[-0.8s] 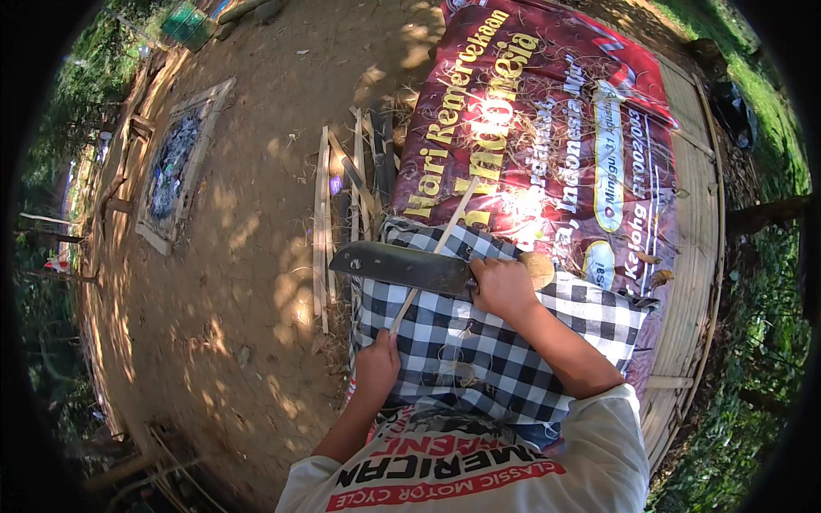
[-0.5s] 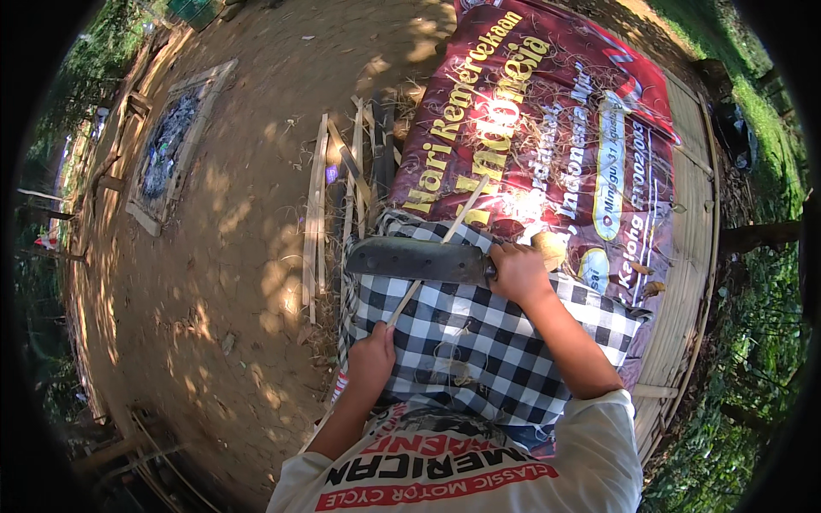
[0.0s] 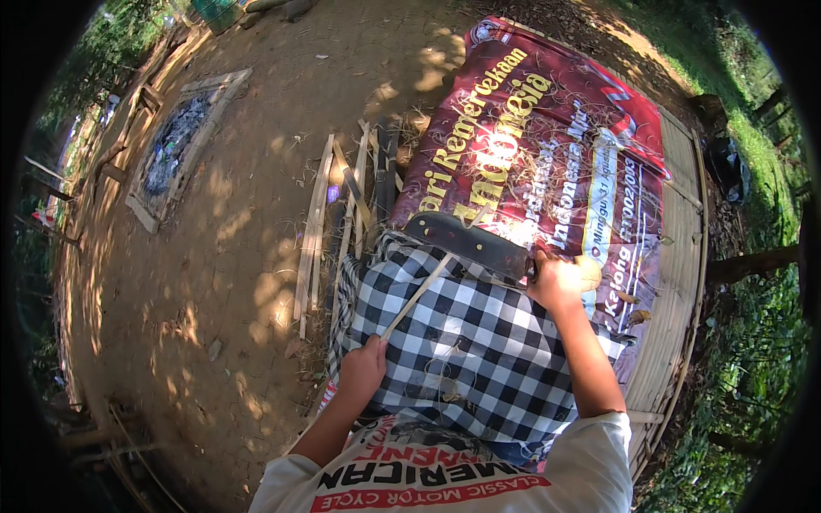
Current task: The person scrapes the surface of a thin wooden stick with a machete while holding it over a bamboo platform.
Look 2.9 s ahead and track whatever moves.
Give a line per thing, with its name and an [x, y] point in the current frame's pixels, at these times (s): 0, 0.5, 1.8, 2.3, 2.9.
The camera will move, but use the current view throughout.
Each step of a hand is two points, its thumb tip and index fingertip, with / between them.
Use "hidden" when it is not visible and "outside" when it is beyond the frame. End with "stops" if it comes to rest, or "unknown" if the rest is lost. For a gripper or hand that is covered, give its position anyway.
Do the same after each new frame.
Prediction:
dark broad-bladed machete: [480, 248] [443, 239] [390, 285] [430, 237] [423, 259]
thin pale wooden stick: [418, 294] [423, 277] [414, 273] [411, 285] [406, 291]
right hand: [531, 276]/[537, 263] [496, 265]/[499, 253] [457, 299]/[461, 286] [483, 274]/[488, 260] [488, 267]/[490, 254]

